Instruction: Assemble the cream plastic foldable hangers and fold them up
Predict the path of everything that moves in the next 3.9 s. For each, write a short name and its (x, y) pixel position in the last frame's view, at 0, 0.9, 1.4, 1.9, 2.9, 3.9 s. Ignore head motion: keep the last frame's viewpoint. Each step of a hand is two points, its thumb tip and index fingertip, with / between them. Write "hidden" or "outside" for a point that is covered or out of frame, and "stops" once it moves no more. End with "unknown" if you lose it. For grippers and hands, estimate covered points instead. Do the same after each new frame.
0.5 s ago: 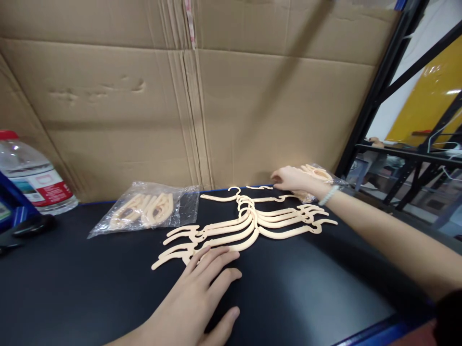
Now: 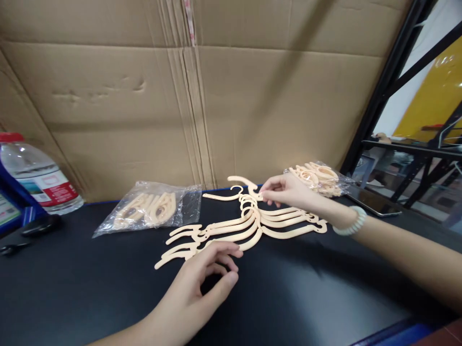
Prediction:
cream hanger end piece: (248, 185) (192, 237) (191, 240) (180, 234) (180, 236) (180, 242)
cream foldable hanger: (239, 196) (239, 184) (247, 169) (272, 206) (280, 215) (270, 233)
left hand: (234, 270)/(240, 252) (224, 246)/(214, 252) (223, 246)/(214, 255) (209, 236)/(203, 241) (208, 246)/(205, 249) (207, 262)/(196, 259)
right hand: (262, 197)/(260, 198) (260, 190)/(261, 191) (279, 187)/(272, 180) (294, 210)/(290, 212) (300, 213)/(296, 213) (298, 222)/(292, 223)

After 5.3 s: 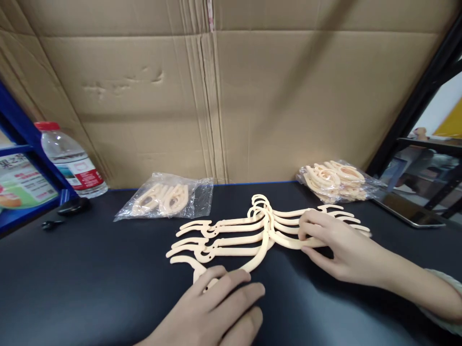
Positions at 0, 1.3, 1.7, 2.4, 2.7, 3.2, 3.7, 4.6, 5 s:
cream hanger end piece: (193, 266) (180, 234) (185, 227) (185, 227) (185, 227) (185, 227) (193, 215) hidden hidden
cream foldable hanger: (268, 235) (256, 205) (255, 205) (255, 205) (255, 205) (255, 205) (266, 184) (257, 208) (261, 231)
left hand: (251, 341)/(277, 309) (227, 246)/(241, 237) (221, 245)/(237, 241) (223, 248)/(233, 244) (223, 250)/(235, 247) (224, 248)/(237, 248) (225, 233)/(228, 224) (221, 222)/(219, 211) (221, 223)/(217, 219)
right hand: (307, 242)/(305, 244) (298, 221)/(285, 214) (303, 217)/(295, 214) (307, 216)/(299, 215) (306, 216)/(298, 214) (299, 218)/(296, 220) (306, 205)/(308, 207) (317, 206)/(304, 205) (310, 211)/(299, 199)

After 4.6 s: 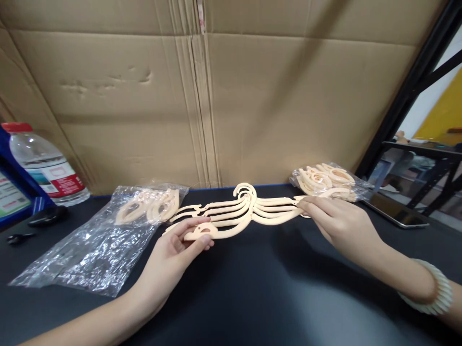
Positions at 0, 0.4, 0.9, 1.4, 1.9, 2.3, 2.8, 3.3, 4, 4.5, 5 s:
cream foldable hanger: (251, 214) (255, 239) (254, 245) (252, 274) (251, 264) (255, 266) (251, 260) stops
left hand: (214, 232)/(211, 219) (214, 232)/(209, 228) (213, 229)/(210, 226) (233, 245)/(233, 234) (239, 255)/(238, 230) (236, 264)/(232, 267) (230, 291)/(244, 276) (219, 268)/(230, 261) (219, 268)/(229, 272) (220, 267)/(233, 271) (218, 268)/(231, 265)
right hand: (311, 211)/(298, 210) (304, 217)/(293, 204) (298, 214)/(284, 208) (278, 270)/(258, 259) (284, 285)/(257, 253) (283, 288)/(258, 247) (283, 277)/(260, 262) (296, 220)/(286, 217) (296, 217)/(290, 214) (294, 215)/(295, 219) (295, 212)/(296, 213)

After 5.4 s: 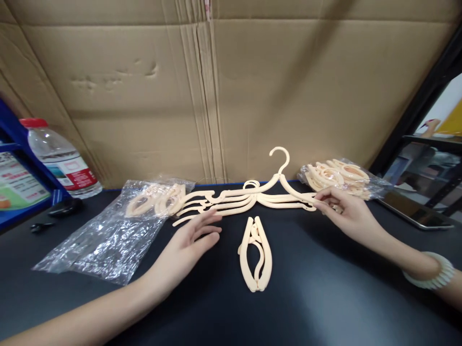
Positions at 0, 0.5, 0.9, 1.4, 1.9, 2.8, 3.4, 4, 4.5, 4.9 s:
cream foldable hanger: (256, 255) (256, 255) (256, 255) (256, 255) (256, 255) (256, 255) (251, 250) (248, 247) (244, 241) (245, 246)
cream foldable hanger: (280, 175) (260, 194) (259, 206) (259, 200) (276, 243) (269, 274) (269, 265) (280, 250) (273, 239) (273, 239)
left hand: (219, 231)/(218, 213) (224, 233)/(225, 224) (222, 227)/(221, 232) (220, 225)/(220, 227) (228, 231)/(228, 237) (248, 259)/(242, 248) (249, 276)/(258, 262) (243, 318)/(263, 285) (240, 299)/(257, 275) (228, 264)/(244, 255)
right hand: (313, 203)/(314, 204) (308, 221)/(301, 218) (330, 213)/(308, 206) (304, 224)/(294, 215) (320, 202)/(313, 197) (302, 292)/(268, 262) (310, 310)/(274, 272) (297, 281)/(276, 242) (296, 242)/(285, 229) (306, 208)/(298, 202)

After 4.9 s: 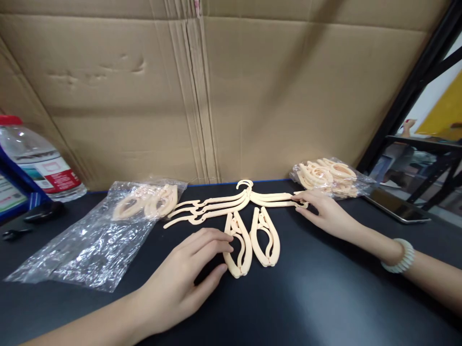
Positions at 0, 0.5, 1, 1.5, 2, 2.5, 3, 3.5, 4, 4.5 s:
cream foldable hanger: (250, 197) (251, 196) (252, 197) (267, 165) (239, 204) (251, 213) (247, 208) (264, 261) (255, 267) (262, 249)
left hand: (221, 265)/(237, 255) (222, 263)/(239, 256) (222, 263)/(239, 261) (211, 236)/(216, 225) (218, 244)/(222, 214) (223, 242)/(224, 235) (220, 237)/(218, 226) (227, 238)/(219, 218) (236, 249)/(228, 235) (239, 279)/(250, 248)
right hand: (298, 207)/(291, 201) (294, 206)/(288, 204) (292, 206)/(289, 209) (304, 197)/(303, 196) (302, 220)/(289, 217) (323, 210)/(299, 205) (306, 218)/(293, 206) (304, 218)/(296, 196) (292, 273)/(269, 262) (294, 285)/(267, 242)

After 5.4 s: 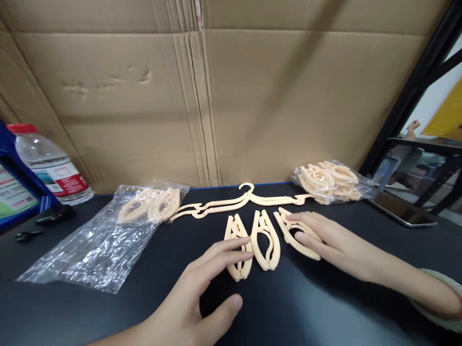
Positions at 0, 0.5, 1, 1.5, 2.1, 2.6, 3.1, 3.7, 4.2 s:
cream foldable hanger: (238, 248) (233, 242) (227, 239) (223, 233) (220, 235) (222, 236) (220, 241) stops
cream foldable hanger: (266, 241) (266, 241) (251, 233) (251, 240) (250, 245) stops
cream foldable hanger: (297, 235) (286, 233) (278, 228) (275, 230) (276, 236) stops
cream foldable hanger: (250, 196) (250, 196) (250, 196) (250, 196) (250, 196) (251, 198) (255, 199) (265, 178) (259, 188)
left hand: (237, 293)/(252, 257) (248, 328)/(264, 264) (235, 291)/(248, 253) (234, 293)/(247, 246) (231, 288)/(247, 245) (226, 273)/(237, 239) (223, 262)/(230, 248) (202, 225)/(194, 200) (213, 245)/(219, 237)
right hand: (297, 235)/(284, 218) (292, 270)/(272, 244) (291, 228)/(283, 225) (291, 299)/(261, 249) (293, 218)/(282, 203) (294, 213)/(286, 205) (293, 210)/(292, 214) (304, 205)/(305, 205) (305, 215)/(304, 217)

